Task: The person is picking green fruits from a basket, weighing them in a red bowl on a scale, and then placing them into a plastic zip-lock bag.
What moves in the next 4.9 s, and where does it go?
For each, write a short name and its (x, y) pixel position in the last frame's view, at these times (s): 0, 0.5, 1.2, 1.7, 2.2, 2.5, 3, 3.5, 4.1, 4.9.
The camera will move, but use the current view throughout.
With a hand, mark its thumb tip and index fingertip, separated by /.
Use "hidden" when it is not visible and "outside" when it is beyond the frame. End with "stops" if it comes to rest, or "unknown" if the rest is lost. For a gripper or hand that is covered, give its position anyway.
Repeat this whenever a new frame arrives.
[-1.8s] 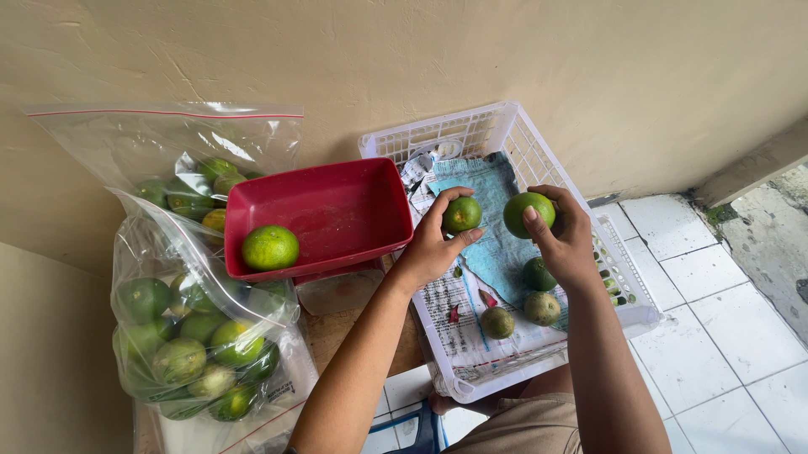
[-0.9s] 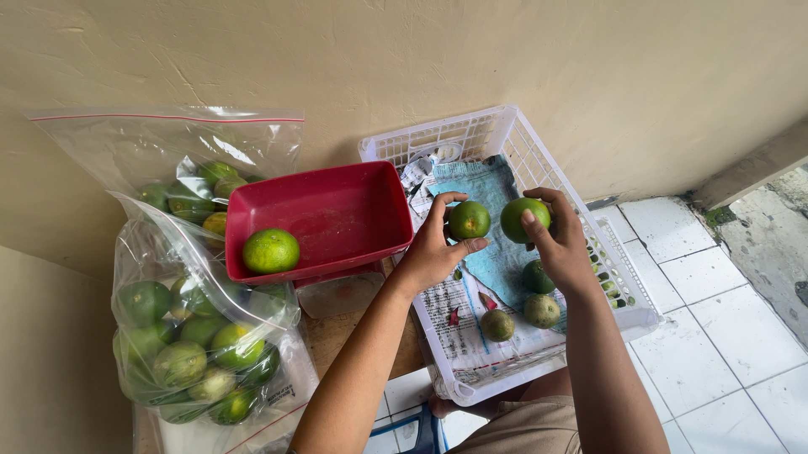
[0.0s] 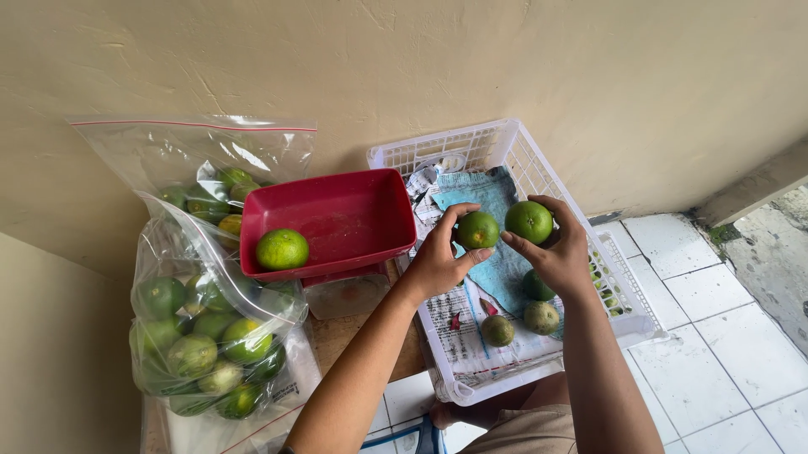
small green citrus with orange spot: (476, 231) (477, 236) (312, 209) (258, 201) (271, 205) (281, 207) (272, 213) stops
bright green citrus: (529, 223) (528, 216) (450, 211) (333, 211) (317, 207) stops
left hand: (490, 250)/(479, 203) (493, 256)/(479, 209) (341, 238)/(302, 187) (274, 223)/(260, 185) (283, 221)/(273, 190) (288, 219)/(281, 190) (270, 217)/(265, 196) (269, 222)/(266, 201) (277, 210)/(276, 192) (495, 308)/(495, 287)
right hand: (502, 237)/(533, 197) (505, 225)/(533, 188) (431, 246)/(452, 181) (333, 239)/(324, 191) (319, 230)/(307, 189) (322, 232)/(316, 187) (326, 234)/(323, 189) (332, 228)/(321, 188) (329, 221)/(332, 181) (507, 240)/(516, 222)

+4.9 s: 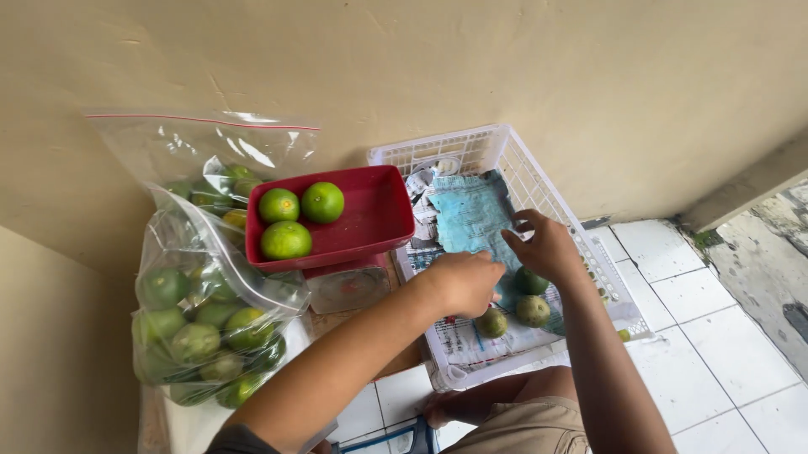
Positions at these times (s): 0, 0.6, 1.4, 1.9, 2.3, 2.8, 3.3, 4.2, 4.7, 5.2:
pale mottled citrus: (491, 323) (487, 324) hidden hidden hidden hidden hidden (462, 226) stops
dark green citrus: (530, 280) (505, 281) (474, 282) (476, 284) (476, 292) (480, 278) (477, 284) (488, 242) (488, 234) (498, 230)
left hand: (495, 299)/(494, 280) (485, 340)/(493, 317) (447, 290)/(460, 268) (442, 300)/(453, 284) (444, 308)/(456, 272) (450, 302)/(456, 274) (450, 294)/(457, 261) (468, 241)/(455, 213) (472, 236)/(458, 211) (479, 239)/(463, 214)
right hand: (506, 235)/(513, 219) (509, 264)/(520, 247) (480, 288)/(479, 268) (477, 306)/(465, 270) (488, 318)/(469, 278) (480, 306)/(472, 265) (476, 308)/(471, 274) (485, 264)/(488, 227) (483, 254)/(487, 216) (496, 248)/(504, 213)

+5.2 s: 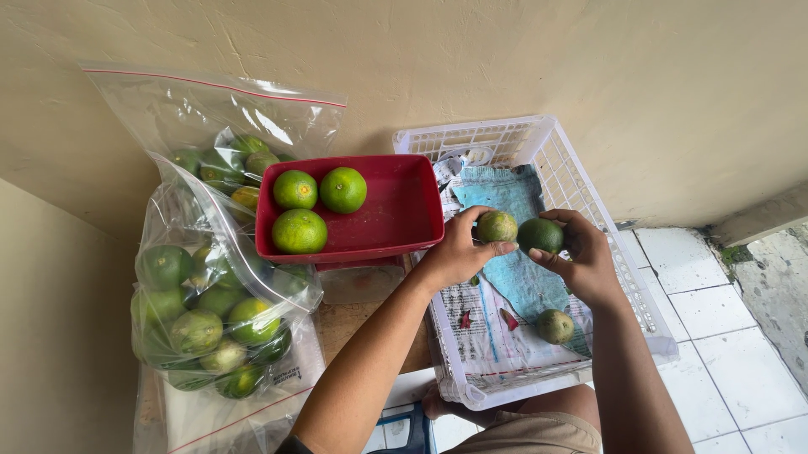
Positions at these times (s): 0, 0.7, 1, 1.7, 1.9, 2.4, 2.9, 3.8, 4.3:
pale mottled citrus: (496, 228) (497, 226) (495, 229) (503, 235) (503, 233) (504, 249) (424, 305) (281, 247) (297, 240)
dark green citrus: (539, 238) (536, 239) (531, 251) (547, 237) (547, 239) (547, 238) (525, 228) (362, 223) (365, 223)
left hand: (515, 246)/(498, 214) (490, 218)/(503, 201) (520, 245)/(507, 210) (497, 222)/(513, 213) (498, 219)/(511, 216) (529, 270)/(515, 245) (438, 344)/(433, 287) (256, 275)/(230, 232) (278, 268)/(249, 222)
right hand: (530, 255)/(543, 217) (529, 253)/(538, 216) (525, 261)/(528, 228) (533, 241)/(551, 217) (534, 243)/(550, 219) (531, 240)/(548, 215) (510, 251)/(539, 208) (349, 218)/(362, 197) (347, 214)/(363, 198)

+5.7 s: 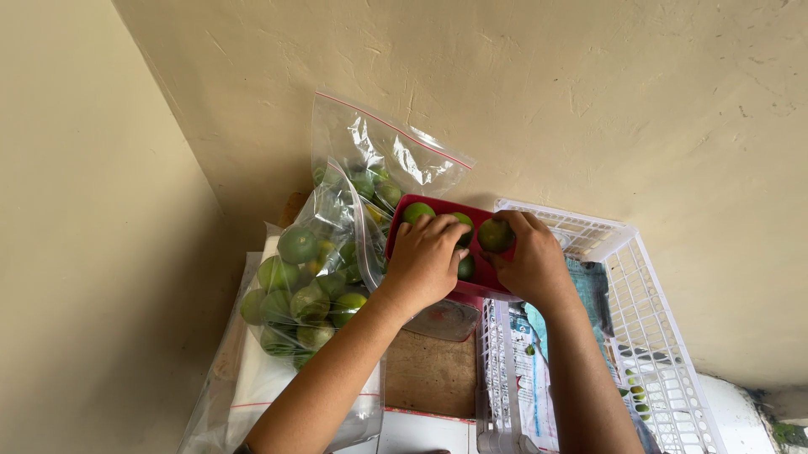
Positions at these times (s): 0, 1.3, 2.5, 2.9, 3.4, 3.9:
pale mottled citrus: hidden hidden hidden (582, 414) (588, 353) (589, 342)
left hand: (459, 253)/(466, 232) (462, 259)/(472, 244) (584, 393)/(581, 379) (586, 401)/(581, 385) (603, 349)/(587, 334) (586, 327)/(596, 319)
right hand: (490, 255)/(495, 218) (508, 250)/(494, 231) (581, 418)/(587, 376) (575, 439)/(579, 404) (572, 375)/(591, 329) (589, 349)/(597, 320)

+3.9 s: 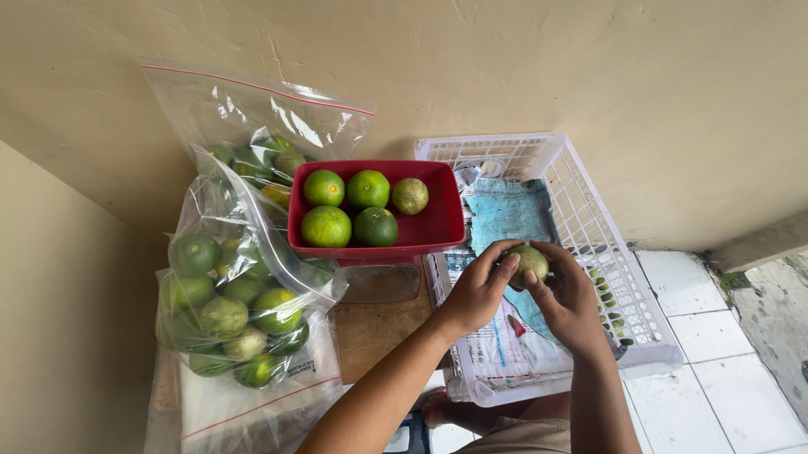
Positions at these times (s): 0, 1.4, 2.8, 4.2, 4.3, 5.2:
pale mottled citrus: (525, 267) (526, 268) (420, 217) (414, 232) stops
left hand: (515, 256)/(527, 243) (529, 272)/(528, 250) (398, 266)/(388, 238) (265, 277)/(253, 264) (268, 276)/(255, 262) (259, 270)/(267, 297)
right hand: (526, 276)/(530, 243) (535, 288)/(544, 254) (411, 226)/(430, 199) (319, 314)/(316, 289) (323, 303)/(320, 297) (287, 323)/(286, 318)

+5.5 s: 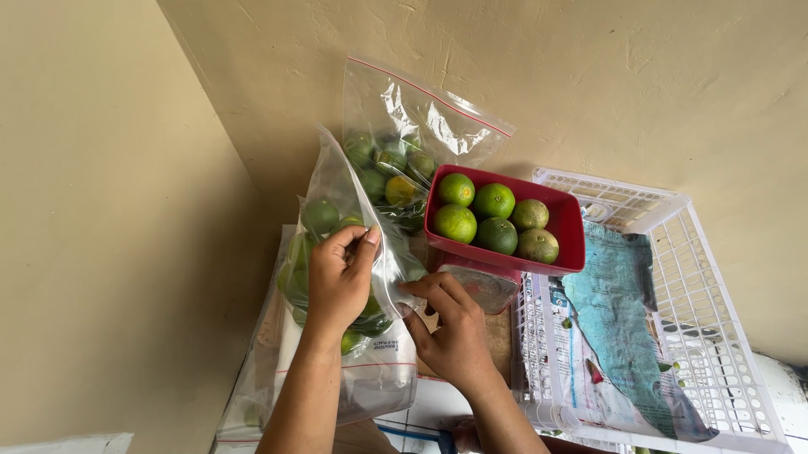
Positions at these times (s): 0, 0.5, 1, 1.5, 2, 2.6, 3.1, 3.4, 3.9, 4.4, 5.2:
white-seal zip-lock bag of citrus: (348, 250) (347, 259) (328, 261) (337, 264) (341, 266) stops
left hand: (376, 230)/(374, 262) (336, 212)/(349, 223) (344, 225)/(345, 256) (364, 243)/(340, 273) (391, 266)/(378, 280) (388, 251)/(386, 274) (393, 252)/(392, 272) (396, 251)/(395, 271) (393, 251)/(397, 267) (392, 252)/(395, 264) (394, 254)/(390, 255)
right hand: (401, 306)/(401, 289) (432, 264)/(454, 296) (384, 311)/(380, 308) (384, 332)/(380, 332) (378, 302)/(394, 263) (383, 294)/(392, 262) (386, 294)/(391, 262) (394, 286)/(389, 261) (391, 278)/(387, 260) (400, 270)/(391, 259) (395, 269)/(387, 257)

